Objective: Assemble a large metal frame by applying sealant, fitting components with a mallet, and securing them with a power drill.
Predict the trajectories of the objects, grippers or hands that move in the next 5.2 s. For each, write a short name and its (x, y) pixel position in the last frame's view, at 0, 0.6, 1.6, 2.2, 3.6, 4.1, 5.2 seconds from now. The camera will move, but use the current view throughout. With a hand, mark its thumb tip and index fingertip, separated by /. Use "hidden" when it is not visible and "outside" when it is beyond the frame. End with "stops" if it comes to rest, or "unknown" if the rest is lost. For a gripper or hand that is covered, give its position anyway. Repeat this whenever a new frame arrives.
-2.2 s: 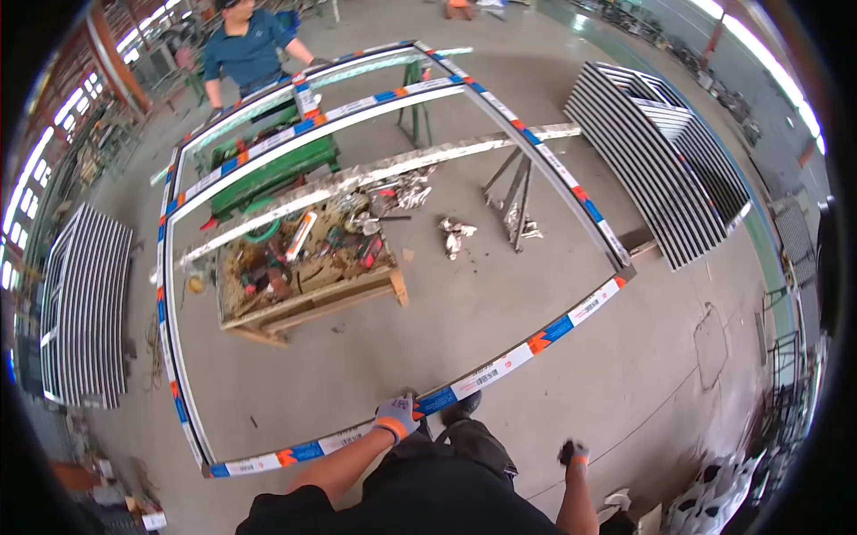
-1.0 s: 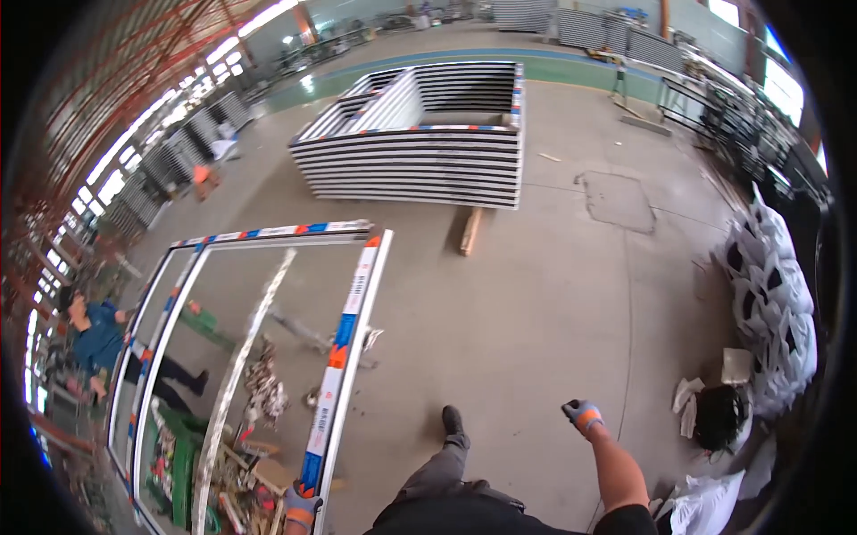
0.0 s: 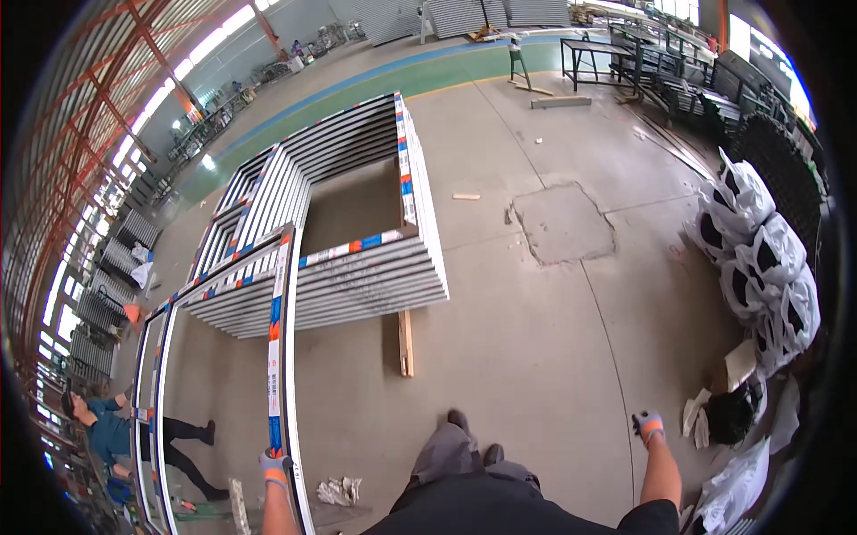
large metal window frame with branded tape: (208, 395) (242, 295) (293, 187) (306, 177) (295, 182) (289, 192) (289, 192)
left hand: (284, 454)/(273, 446) (316, 317)/(308, 314) (358, 177)/(351, 176) (368, 162)/(360, 163) (378, 159)/(367, 164) (506, 165)/(511, 168) unknown
right hand: (634, 416)/(634, 421) (608, 352)/(611, 356) (534, 164)/(536, 167) (531, 128)/(533, 131) (366, 130)/(367, 131) (363, 129)/(362, 130) (401, 233)/(398, 238)

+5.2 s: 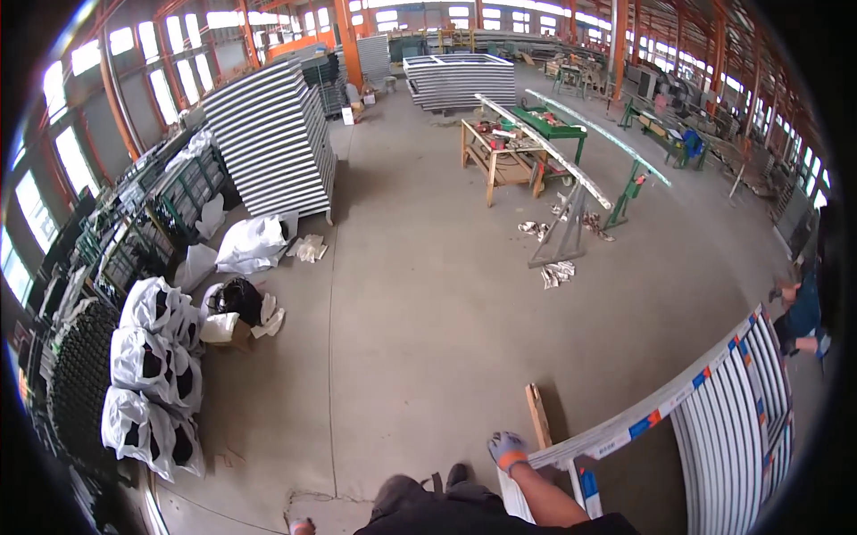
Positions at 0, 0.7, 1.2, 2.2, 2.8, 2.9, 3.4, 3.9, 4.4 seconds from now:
right hand: (492, 444)/(498, 440) (492, 400)/(491, 404) (463, 291)/(468, 296) (449, 220)/(452, 224) (444, 159)/(442, 162) (443, 179)/(443, 183) (444, 154)/(443, 156) (437, 126)/(436, 126) (426, 131)/(424, 131)

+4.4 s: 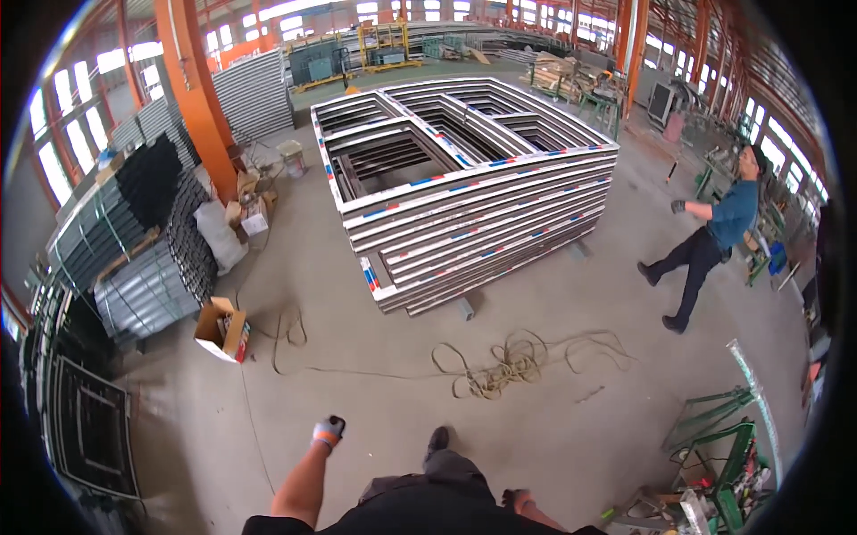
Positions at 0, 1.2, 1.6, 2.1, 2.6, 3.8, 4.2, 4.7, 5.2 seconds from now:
large metal window frame with branded tape: (449, 127) (461, 131) (509, 184) (567, 231) (626, 299) (726, 472) (745, 494) hidden hidden
left hand: (354, 421)/(353, 421) (381, 239)/(379, 236) (451, 354)/(441, 345) (403, 264)/(416, 252) (410, 248)/(420, 247) outside/(588, 527) outside unknown
right hand: (511, 493)/(509, 501) (459, 489)/(449, 487) (463, 381)/(452, 378) (506, 481)/(503, 471) (512, 533)/(519, 512) outside outside unknown

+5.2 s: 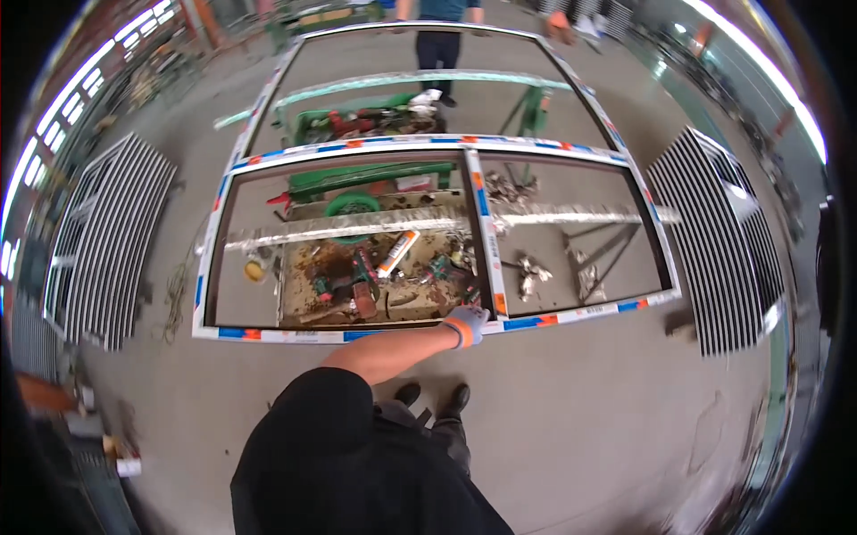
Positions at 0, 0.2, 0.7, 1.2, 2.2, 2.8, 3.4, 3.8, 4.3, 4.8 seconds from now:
large metal window frame with branded tape: (428, 154) (416, 156) (390, 146) stops
small brown window sash frame: hidden hidden hidden hidden hidden hidden hidden hidden outside (186, 480)
left hand: (477, 331)/(479, 321) (481, 336)/(484, 321) (482, 343)/(486, 322) (335, 454)/(329, 451) outside outside outside outside (203, 528)/(226, 521) (218, 399)/(237, 387)
right hand: (534, 507)/(527, 509) (555, 478)/(546, 482) (561, 392)/(557, 396) (494, 325)/(494, 332) (205, 325)/(207, 327) (196, 432)/(202, 428) (176, 512)/(180, 509) outside outside outside

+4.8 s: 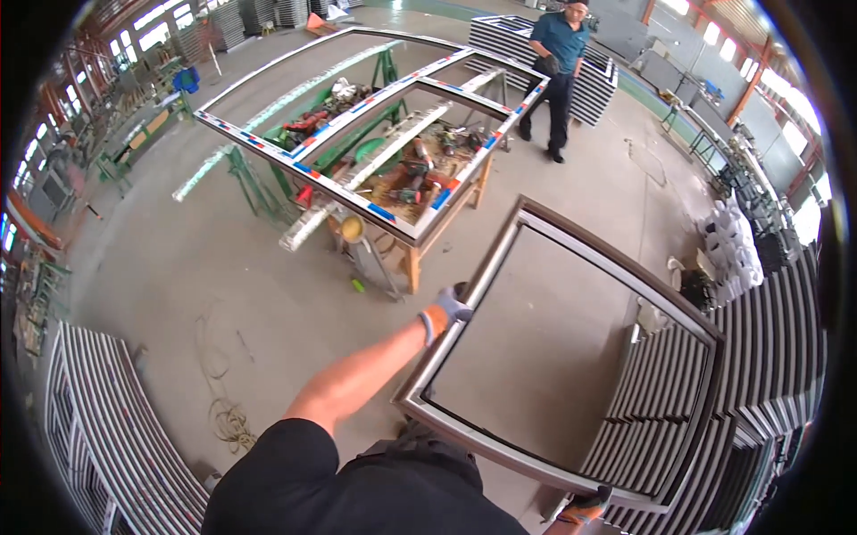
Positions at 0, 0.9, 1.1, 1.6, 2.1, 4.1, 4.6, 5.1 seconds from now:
small brown window sash frame: (569, 354) (339, 189) (348, 186) (382, 140) (424, 152) (422, 159) stops
caulking gun with red handle: hidden hidden hidden hidden hidden (310, 214) (284, 231) (264, 230)
left hand: (474, 308)/(463, 297) (263, 186)/(275, 175) (268, 214)/(274, 198) (310, 145)/(317, 137) (356, 137)/(362, 131) (291, 211)/(296, 221) (270, 238)/(269, 233) (232, 245)/(243, 241)
right hand: (605, 496)/(600, 487) (450, 312)/(455, 305) (436, 310)/(442, 308) (421, 249)/(419, 250) (440, 243)/(440, 250) (224, 349)/(223, 353) (256, 339)/(258, 342) (249, 227)/(249, 231)

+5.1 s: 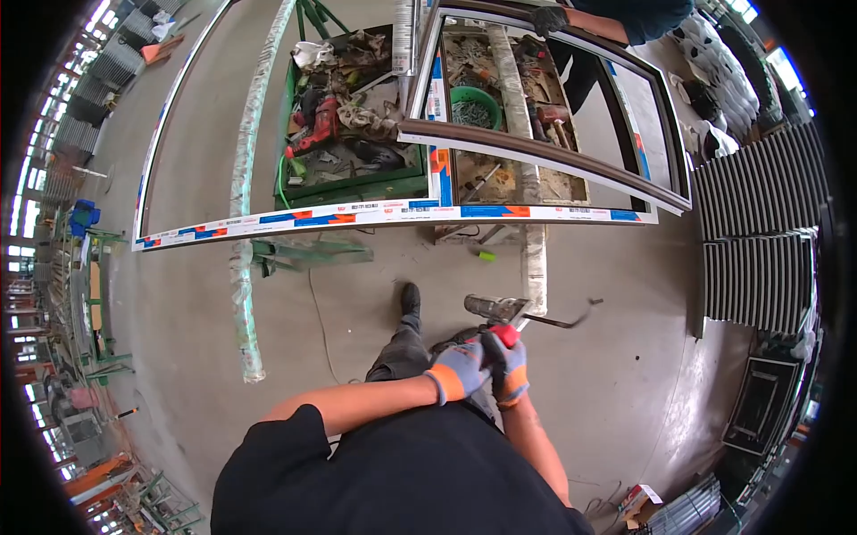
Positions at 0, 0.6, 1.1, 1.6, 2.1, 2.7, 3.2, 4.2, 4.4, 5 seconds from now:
caulking gun with red handle: (506, 318) (595, 352) (634, 339) (672, 314) (702, 282) (707, 270) (710, 266) (710, 261) (706, 259) (696, 250)
left hand: (492, 369)/(480, 347) (500, 310)/(497, 306) (628, 270)/(620, 272) (661, 246)/(656, 253) (690, 226)/(685, 241) (689, 219)/(685, 234) (689, 216)/(688, 231) (685, 211)/(684, 229) (680, 210)/(680, 228) (666, 202)/(669, 215)
right hand: (487, 333)/(488, 335) (585, 458)/(601, 419) (612, 432)/(629, 398) (660, 391)/(667, 369) (702, 329)/(698, 319) (716, 313)/(708, 305) (720, 307)/(712, 301) (723, 300)/(714, 294) (722, 295)/(712, 292) (707, 293)/(699, 288)

